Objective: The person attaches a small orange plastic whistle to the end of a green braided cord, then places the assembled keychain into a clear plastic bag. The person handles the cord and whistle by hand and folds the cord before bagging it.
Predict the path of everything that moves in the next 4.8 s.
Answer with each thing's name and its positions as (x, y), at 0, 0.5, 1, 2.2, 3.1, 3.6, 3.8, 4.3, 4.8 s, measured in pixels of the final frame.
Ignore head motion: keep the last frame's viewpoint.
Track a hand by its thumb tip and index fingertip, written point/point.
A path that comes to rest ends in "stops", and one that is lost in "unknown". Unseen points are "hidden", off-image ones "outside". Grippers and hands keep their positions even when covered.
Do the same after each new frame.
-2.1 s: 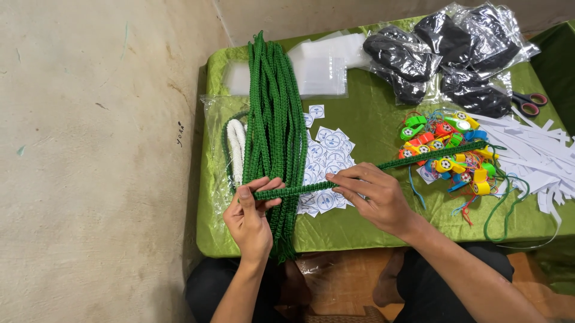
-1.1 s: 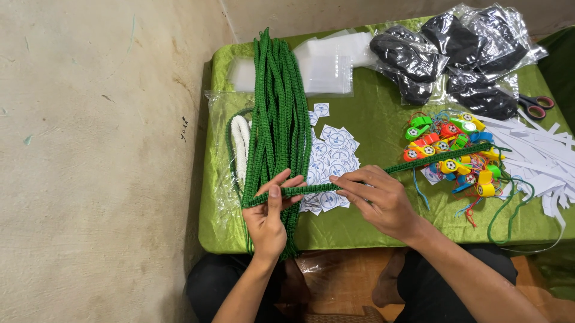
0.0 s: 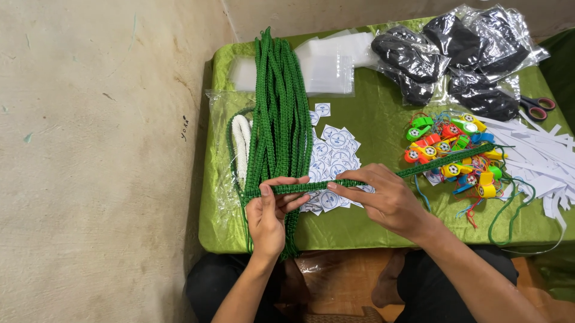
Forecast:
green braided cord: (361, 182) (361, 183) (355, 189) (354, 193) (352, 191) (351, 189) (350, 189) stops
left hand: (262, 185)/(296, 182) (249, 186)/(279, 187) (288, 188)/(307, 190) (294, 187)/(310, 194) (287, 186)/(305, 192) (284, 186)/(302, 192) (284, 187)/(302, 192) (280, 185)/(301, 191) (277, 183)/(299, 191)
right hand: (351, 187)/(332, 189) (357, 188)/(340, 191) (344, 198)/(331, 200) (349, 200)/(330, 201) (349, 199)/(334, 199) (353, 198)/(339, 198) (354, 197)/(342, 198) stops

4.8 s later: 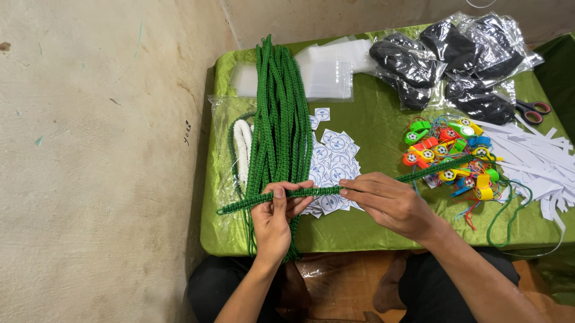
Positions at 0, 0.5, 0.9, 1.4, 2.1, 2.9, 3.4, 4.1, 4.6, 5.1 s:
green braided cord: (344, 188) (341, 188) (340, 185) (337, 185) (332, 184) (327, 183) (326, 180) (321, 177) stops
left hand: (277, 185)/(299, 192) (271, 183)/(292, 190) (267, 183)/(290, 189) (263, 183)/(284, 189) (256, 182)/(277, 186) (251, 181)/(272, 185) (247, 180)/(268, 184) (237, 178)/(258, 181) (238, 180)/(256, 180) (235, 180)/(253, 180)
right hand: (352, 196)/(342, 197) (356, 194)/(345, 195) (362, 191)/(348, 193) (368, 189)/(352, 192) (373, 188)/(358, 192) (382, 186)/(370, 190) (389, 183)/(378, 186) (392, 181)/(381, 183) (394, 185)/(387, 179) (400, 184)/(393, 178)

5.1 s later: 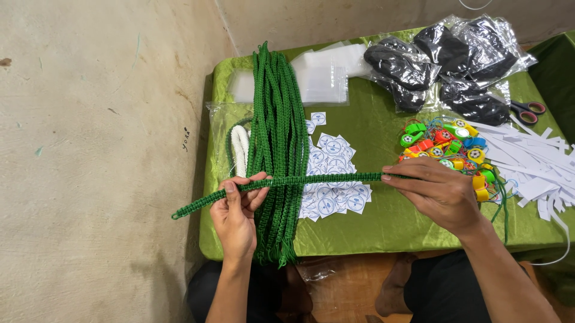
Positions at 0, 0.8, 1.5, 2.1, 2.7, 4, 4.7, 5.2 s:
green braided cord: (312, 179) (312, 178) (311, 176) (313, 179) (314, 177) (320, 185) (311, 215) (311, 215)
left hand: (230, 185)/(248, 184) (227, 184)/(246, 184) (224, 183)/(242, 183) (224, 183)/(242, 182) (219, 182)/(237, 181) (188, 191)/(211, 187) (222, 201)/(231, 199) (268, 207)/(264, 201)
right hand: (393, 186)/(385, 180) (407, 180)/(397, 176) (414, 177)/(414, 165) (418, 182)/(419, 171) (422, 187)/(426, 168) (494, 133)/(515, 165) (443, 146)/(448, 155) (420, 168)/(425, 170)

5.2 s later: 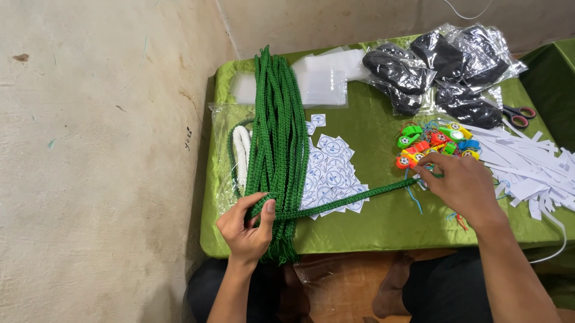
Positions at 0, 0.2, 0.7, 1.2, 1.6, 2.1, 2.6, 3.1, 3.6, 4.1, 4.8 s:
orange whistle with blue string: (404, 161) (404, 161) (405, 160) (390, 155) (387, 159) (369, 167) (384, 145) (381, 125) (372, 134) stops
left hand: (270, 202)/(267, 197) (273, 202)/(268, 197) (274, 202)/(269, 197) (273, 201)/(269, 197) (275, 201)/(270, 197) (276, 202)/(271, 197) (276, 200)/(271, 196) (276, 198)/(273, 195) (276, 198)/(274, 194) (277, 201)/(280, 195) (296, 208)/(296, 200)
right hand: (417, 167)/(421, 170) (410, 167)/(422, 164) (401, 170)/(404, 156) (393, 156)/(388, 148) (394, 160)/(385, 149) (378, 179)/(355, 165) (386, 160)/(393, 139) (381, 128)/(378, 118) (359, 178)/(361, 171) (351, 208)/(359, 202) (326, 191)/(325, 188)

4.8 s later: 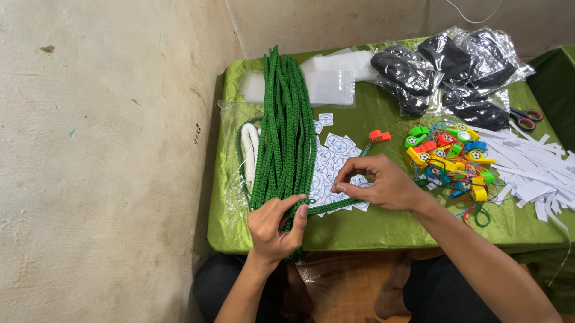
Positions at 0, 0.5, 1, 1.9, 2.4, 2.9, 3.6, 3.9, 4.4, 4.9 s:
green braided cord: (325, 208) (327, 207) (326, 207) (337, 204) (329, 206) (327, 207) (328, 208) (330, 209) (331, 217) (334, 217)
orange whistle with blue string: (379, 136) (379, 138) (378, 138) (379, 137) (379, 139) (359, 186) (308, 200) (318, 221) (305, 221) (307, 223)
left hand: (306, 205)/(306, 198) (314, 210)/(316, 200) (314, 211)/(316, 201) (317, 207)/(318, 200) (311, 206)/(316, 197) (303, 201)/(312, 190) (295, 206)/(310, 195) (318, 208)/(310, 208) (304, 207)/(305, 212) (296, 200)/(296, 204)
right hand: (336, 189)/(334, 186) (331, 202)/(325, 200) (331, 203)/(325, 199) (328, 208)/(318, 205) (345, 187)/(339, 184) (412, 142)/(409, 136) (476, 121)/(475, 117) (475, 120)/(475, 115) (371, 152)/(365, 149) (312, 215)/(301, 205)

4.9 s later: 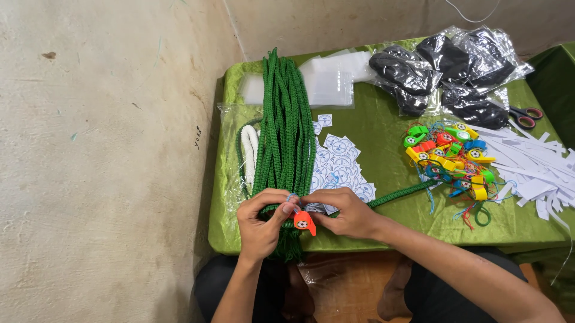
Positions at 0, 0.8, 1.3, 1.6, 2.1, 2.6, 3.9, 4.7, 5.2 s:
green braided cord: (331, 216) (318, 222) (324, 221) (327, 221) (327, 220) (326, 220) (319, 221) (326, 220) (327, 220)
orange whistle with blue string: (305, 223) (301, 197) (308, 181) (321, 203) (322, 213) (313, 215) (306, 195) hidden hidden
left hand: (293, 200)/(293, 203) (287, 188)/(282, 185) (304, 195)/(303, 193) (313, 202)/(315, 202) (318, 209)/(316, 207) (309, 205)/(311, 204) (310, 204)/(314, 206) (310, 199)/(313, 192) (316, 202)/(318, 196)
right hand: (310, 214)/(299, 205) (313, 214)/(302, 214) (329, 197)/(318, 193) (330, 197)/(321, 196) (329, 197)/(324, 193) (331, 195)/(327, 202) (314, 210)/(316, 206) (332, 190)/(327, 187) (351, 175)/(347, 177)

